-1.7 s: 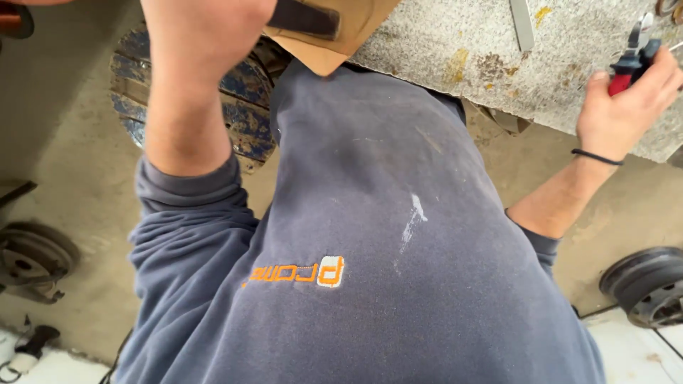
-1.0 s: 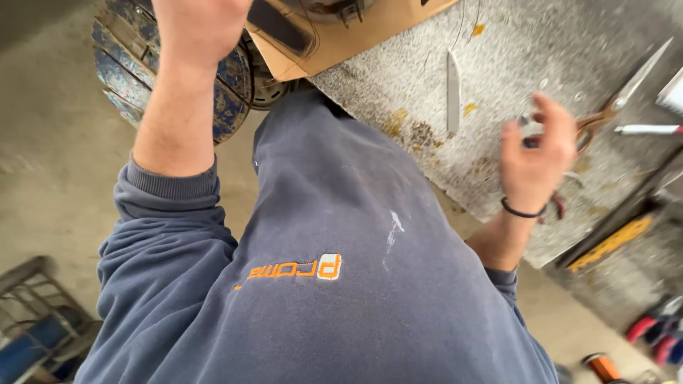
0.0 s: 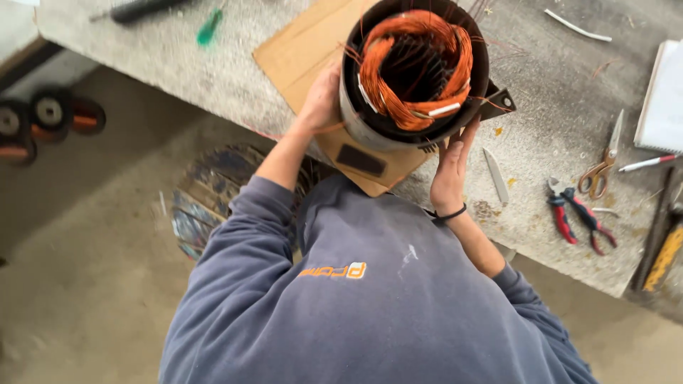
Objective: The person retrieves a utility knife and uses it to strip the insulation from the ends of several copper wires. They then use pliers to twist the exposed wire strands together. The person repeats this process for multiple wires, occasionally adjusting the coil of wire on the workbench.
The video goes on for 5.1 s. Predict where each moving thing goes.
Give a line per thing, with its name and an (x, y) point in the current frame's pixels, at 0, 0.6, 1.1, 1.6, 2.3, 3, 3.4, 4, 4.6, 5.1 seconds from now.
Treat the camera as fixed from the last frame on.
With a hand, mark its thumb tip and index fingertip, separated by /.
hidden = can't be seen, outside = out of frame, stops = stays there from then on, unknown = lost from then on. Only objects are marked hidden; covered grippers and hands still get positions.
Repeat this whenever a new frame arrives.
flat steel knife: (496, 176) (496, 176) (496, 176) (496, 176) (496, 176) (490, 170) (507, 175) (406, 99) (400, 96) (390, 108)
brown cardboard sheet: (341, 80) (351, 67) (342, 69) stops
twisted copper wire end: hidden hidden (365, 111) (391, 109) (381, 117) (385, 118) (387, 114) (378, 126) (368, 126) (367, 126)
left hand: (338, 73)/(349, 51) (324, 94)/(346, 83) (325, 98)/(331, 89) (387, 115)/(389, 108) (376, 132)/(378, 151) (376, 129)/(382, 146) (377, 124)/(385, 138) (370, 137)/(369, 150) (360, 134)/(362, 146) (361, 134)/(360, 149)
right hand: (460, 143)/(478, 117) (498, 100)/(473, 81) (504, 137)/(502, 125) (476, 188)/(477, 180) (468, 195)/(466, 192) (488, 187)/(496, 185) (497, 186)/(507, 186) (415, 125)/(421, 107) (410, 148)/(403, 118) (416, 150)/(403, 124)

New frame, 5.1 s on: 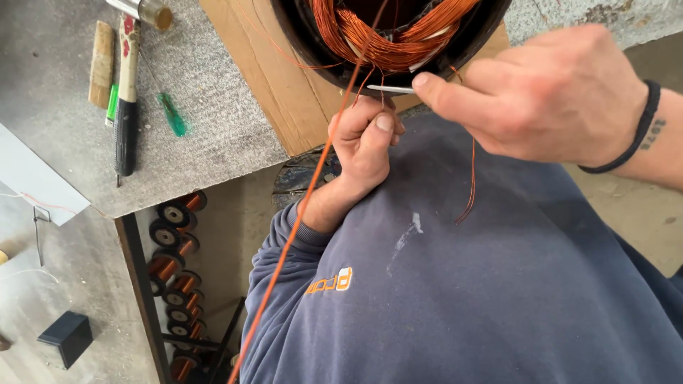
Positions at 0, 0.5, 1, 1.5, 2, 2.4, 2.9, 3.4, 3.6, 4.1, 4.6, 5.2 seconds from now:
flat steel knife: (397, 90) (396, 76) (398, 77) (390, 76) (391, 107) (390, 90) (394, 99) (409, 115) (469, 145) (436, 96) (392, 82) (381, 95)
left hand: (385, 116)/(395, 124) (385, 116)/(395, 123) (386, 115)/(394, 123) (382, 117)/(392, 125) (380, 116)/(391, 123) (381, 119)/(392, 124) (382, 116)/(392, 123) (380, 119)/(387, 126) (401, 119)/(393, 119) (380, 92)/(376, 93) (375, 99)/(373, 103) (367, 100)/(362, 103)
right hand: (470, 101)/(429, 87) (460, 104)/(423, 87) (461, 105)/(426, 89) (451, 101)/(419, 84) (458, 114)/(420, 98) (458, 112)/(420, 93) (458, 115)/(419, 96) (464, 132)/(444, 114) (466, 154)/(477, 134) (430, 119)/(447, 94) (395, 113)/(412, 92) (389, 125)/(402, 105)

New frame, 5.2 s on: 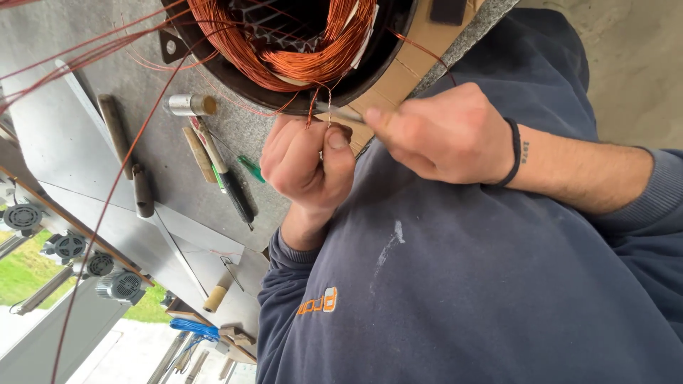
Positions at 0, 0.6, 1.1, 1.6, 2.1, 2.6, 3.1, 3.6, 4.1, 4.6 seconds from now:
flat steel knife: (347, 114) (345, 95) (343, 114) (356, 125) (371, 115) (349, 100) (364, 108) (340, 109) (346, 123) (337, 99)
left hand: (337, 126)/(337, 129) (337, 130)/(337, 133) (338, 130)/(336, 135) (334, 132)/(333, 136) (333, 120)/(327, 117) (335, 119)/(335, 129) (342, 136)/(340, 147) (333, 120)/(328, 126) (332, 125)/(332, 135) (334, 117)/(332, 132)
right hand: (379, 132)/(369, 115) (383, 123)/(370, 99) (381, 134)/(367, 116) (391, 146)/(380, 121) (417, 121)/(416, 103) (388, 99)/(404, 97) (401, 108)/(431, 110) (376, 93)/(412, 96) (375, 102)/(420, 104) (362, 75)/(412, 74)

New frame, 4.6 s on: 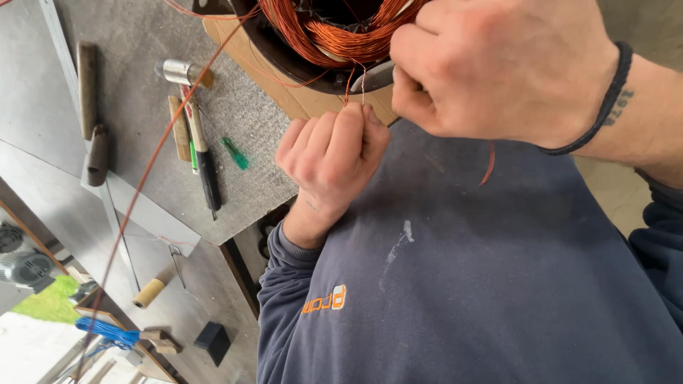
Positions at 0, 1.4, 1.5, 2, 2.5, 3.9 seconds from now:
flat steel knife: (378, 78) (379, 107) (372, 79) (371, 75) (372, 82) (366, 91)
twisted copper wire end: (363, 85) (366, 84) (366, 84) (366, 85) (366, 87) (384, 65)
left hand: (361, 101)/(356, 114) (366, 102)/(363, 126) (365, 103)/(362, 126) (368, 103)/(365, 126) (367, 106)/(364, 129) (406, 73)/(407, 103)
right hand: (407, 61)/(452, 69) (407, 76)/(446, 81) (401, 72)/(444, 76) (403, 70)/(445, 73) (404, 71)/(446, 75) (386, 41)/(397, 35)

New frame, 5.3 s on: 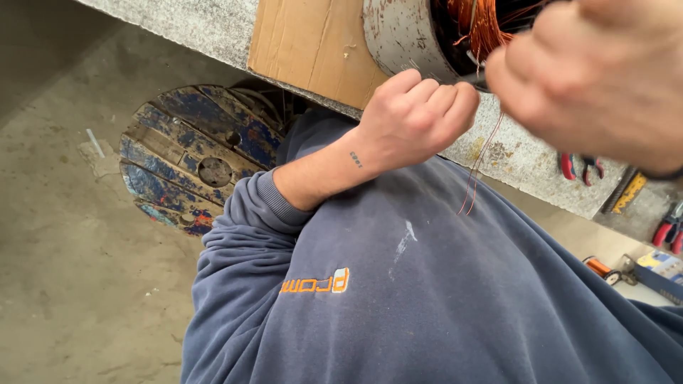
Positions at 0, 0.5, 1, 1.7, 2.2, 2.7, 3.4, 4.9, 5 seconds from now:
flat steel knife: (475, 78) (468, 65) (471, 57) hidden hidden hidden hidden (518, 55) (511, 61)
twisted copper wire end: (477, 70) (477, 68) (482, 65) hidden hidden hidden hidden (468, 67) (470, 54)
left hand: (464, 93)/(443, 115) (475, 91)/(490, 106) (486, 83)/(480, 98) (488, 88)/(465, 87) (482, 74)/(466, 81) (485, 72)/(466, 84) (479, 74)/(466, 87) (463, 77)/(445, 97) (460, 77)/(443, 95)
right hand: (532, 67)/(557, 77) (529, 71)/(532, 50) (524, 68)/(516, 50) (517, 48)/(517, 44) (486, 59)/(492, 46) (462, 58)/(468, 42) (442, 53)/(464, 35) (556, 84)/(555, 73) (551, 89)/(550, 75)

